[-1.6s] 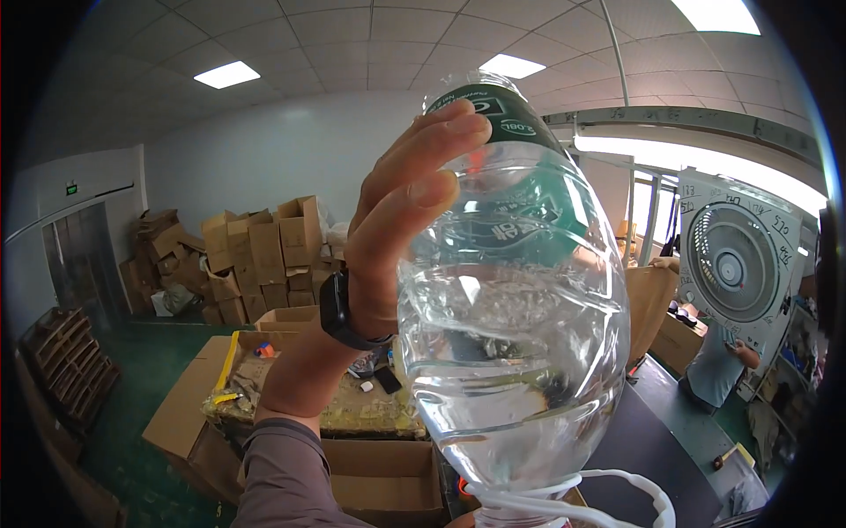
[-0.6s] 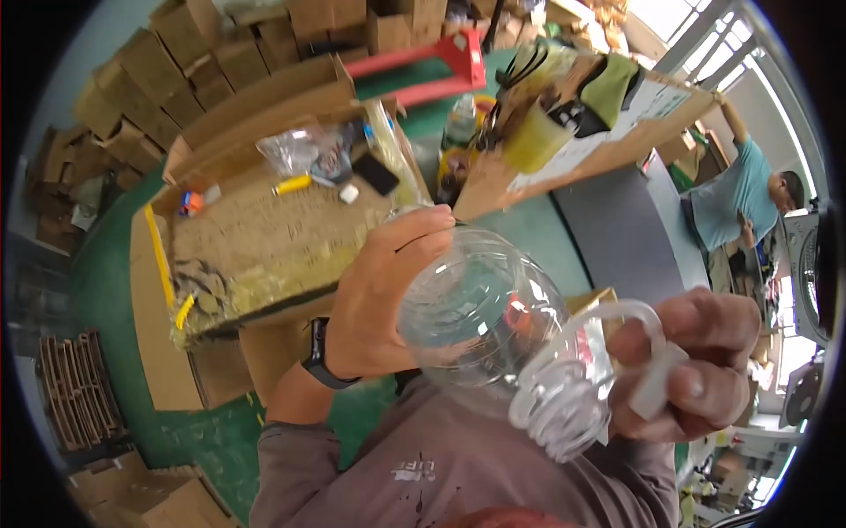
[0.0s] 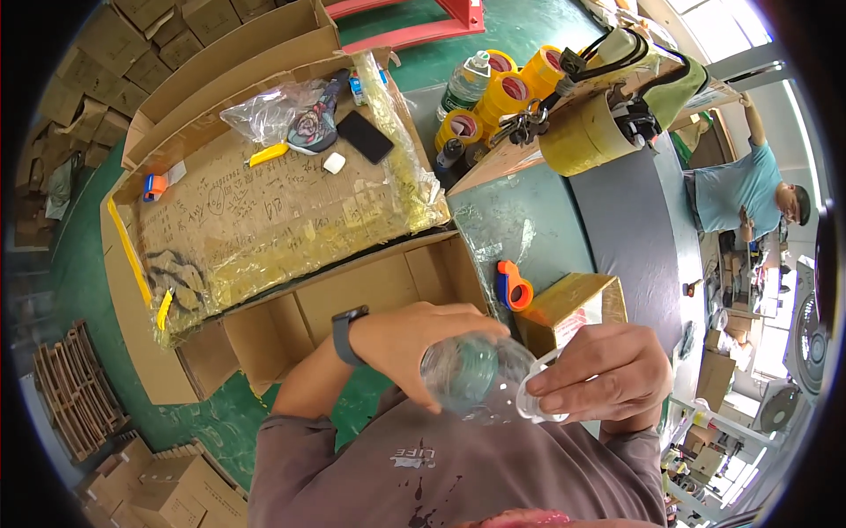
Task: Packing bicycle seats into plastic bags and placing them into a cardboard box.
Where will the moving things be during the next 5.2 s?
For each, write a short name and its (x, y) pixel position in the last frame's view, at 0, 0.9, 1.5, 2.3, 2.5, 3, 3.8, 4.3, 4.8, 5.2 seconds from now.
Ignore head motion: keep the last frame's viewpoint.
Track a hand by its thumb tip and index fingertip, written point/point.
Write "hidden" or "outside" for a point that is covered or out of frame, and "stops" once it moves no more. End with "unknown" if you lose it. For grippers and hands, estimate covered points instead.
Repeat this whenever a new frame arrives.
large clear water bottle: (482, 378) (419, 78) hidden hidden hidden hidden hidden hidden hidden hidden
white bottle cap: (545, 393) (385, 35) hidden hidden hidden hidden hidden hidden hidden hidden
shallow cardboard box of plastic bags: (576, 312) (576, 312) (576, 312) (591, 350) (580, 344) (608, 415) (629, 432) (620, 423) (619, 412) (623, 407)
crumpled white plastic bag: hidden hidden hidden hidden hidden hidden (676, 428) (676, 428) (674, 417) (665, 411)
left hand: (440, 399)/(505, 321) (454, 104)/(387, 59) (414, 107)/(412, 95) (552, 293)/(550, 278) (556, 299)/(555, 287) (580, 376)/(583, 362) (627, 414)/(645, 403) (627, 415)/(623, 405) stops
right hand: (557, 416)/(548, 390) (535, 296)/(562, 262) (520, 411)/(528, 406) (611, 376)/(624, 381) (612, 374)/(610, 371) (609, 433)/(614, 432) (515, 453)/(510, 452) (551, 458)/(546, 460) (670, 407)/(678, 410) (660, 399)/(660, 406)

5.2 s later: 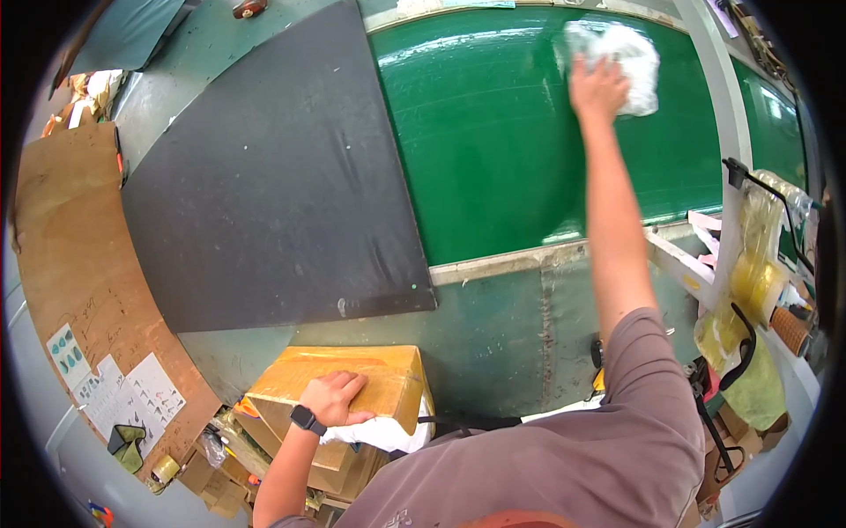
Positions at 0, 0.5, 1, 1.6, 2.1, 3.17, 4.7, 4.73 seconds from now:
shallow cardboard box of plastic bags: (346, 403) (341, 419) (346, 424) (342, 427) (335, 423) (344, 431) (345, 417) (347, 417)
crumpled white plastic bag: (615, 66) (378, 135) (394, 153) (394, 164) (402, 111) hidden hidden hidden
orange tape dispenser with tape roll: (246, 408) (246, 408) (246, 408) (246, 408) (246, 408) (246, 408) (267, 457) (269, 465)
left hand: (375, 413)/(363, 379) (375, 409)/(362, 378) (375, 398)/(362, 374) (376, 397)/(359, 378) (379, 399)/(358, 377) (342, 405)/(318, 383) (303, 396)/(295, 388) (300, 396)/(292, 388)
right hand: (577, 57)/(607, 54) (373, 130)/(373, 124) (388, 190)/(405, 166) (395, 246)/(397, 211) (371, 138)/(405, 131) (484, 401)/(497, 384) (384, 406)/(377, 399) (384, 406)/(376, 400)

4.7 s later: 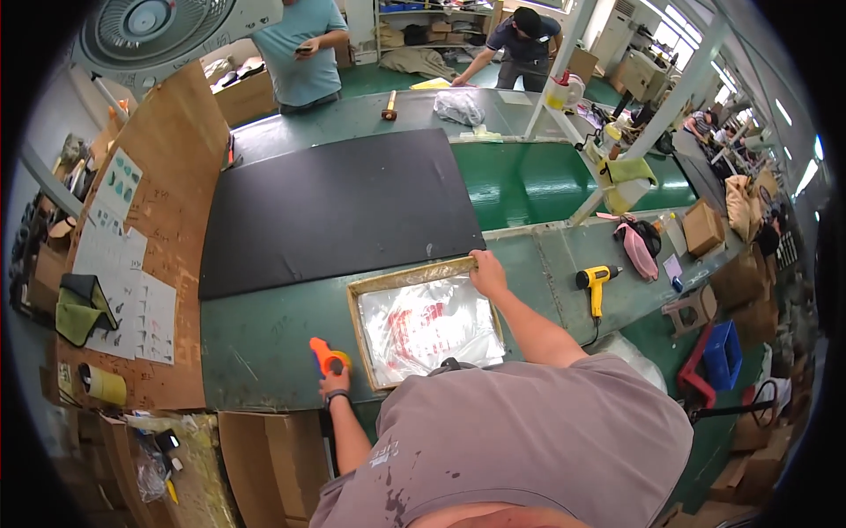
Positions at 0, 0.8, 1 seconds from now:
shallow cardboard box of plastic bags: (426, 323) (426, 322) (328, 366)
orange tape dispenser with tape roll: (330, 359) (424, 382) (424, 382)
left hand: (343, 367)/(329, 368) (357, 298)/(348, 297) (308, 332)/(299, 331)
right hand: (474, 268)/(473, 253) (417, 241)/(410, 227) (129, 271)/(131, 249)

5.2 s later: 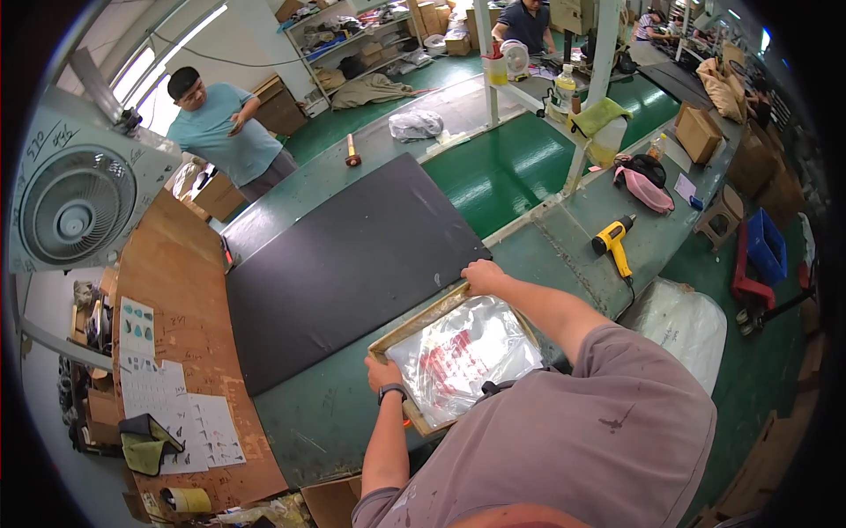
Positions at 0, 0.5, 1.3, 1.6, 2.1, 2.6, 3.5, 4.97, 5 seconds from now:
shallow cardboard box of plastic bags: (456, 356) (473, 293) (461, 339) (456, 356) (454, 356) (456, 358) (455, 359) (438, 318) (437, 318)
left hand: (388, 359)/(372, 356) (387, 362)/(373, 356) (388, 361)/(371, 354) (388, 360)/(373, 358) (387, 360)/(373, 359) (362, 342)/(344, 343) outside/(53, 385) outside outside
right hand: (466, 292)/(468, 279) (410, 521)/(401, 511) outside/(401, 520) (411, 286)/(396, 259) (471, 294)/(472, 281) stops

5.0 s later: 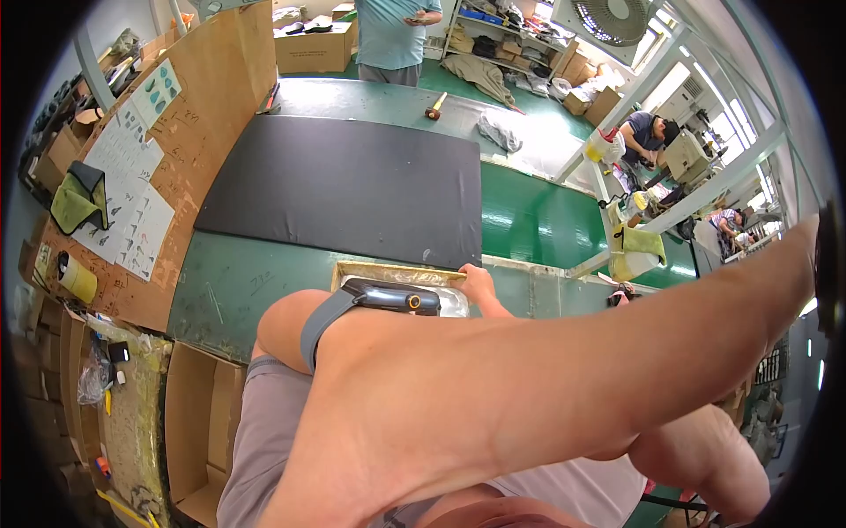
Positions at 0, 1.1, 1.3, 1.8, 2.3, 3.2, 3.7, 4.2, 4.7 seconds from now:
shallow cardboard box of plastic bags: (410, 284) (370, 288) (408, 366) (407, 323) (392, 325) (390, 320) (391, 323) (396, 323) (401, 325)
left hand: outside/(610, 477) outside/(543, 492) (535, 326)/(513, 326) (357, 288)/(339, 263) (338, 285)/(327, 289) (330, 290)/(316, 283) (330, 289)/(317, 284) (336, 292)/(325, 292) (365, 283)/(345, 259)
right hand: (449, 283)/(461, 273) (449, 284)/(460, 274) (452, 284)/(464, 276) (469, 296)/(480, 289) (448, 485)/(448, 488) (462, 423)/(463, 427) (464, 432)/(466, 436) (469, 423)/(469, 424) (474, 413)/(475, 415)

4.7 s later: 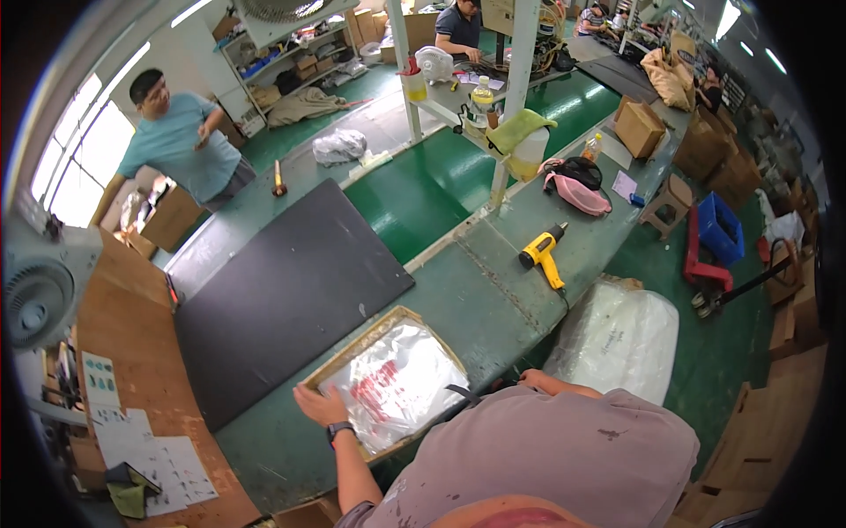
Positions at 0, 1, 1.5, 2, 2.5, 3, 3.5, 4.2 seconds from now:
black bicycle seat: hidden hidden (504, 120) (472, 143) (476, 252) (472, 329) (460, 288) (423, 357)
left hand: (331, 381)/(301, 379) (390, 328)/(389, 324) (393, 329)/(391, 317) (390, 333)/(388, 319) (389, 326)/(387, 319) (397, 322)/(380, 308) (407, 370)/(394, 359) (323, 351)/(326, 349)
right hand: (517, 383)/(520, 382) (473, 270)/(478, 277) (487, 142)/(483, 143) (469, 147)/(472, 154) (479, 263)/(479, 269) (502, 333)/(488, 304) (486, 325)/(452, 331) (451, 355)/(422, 400)

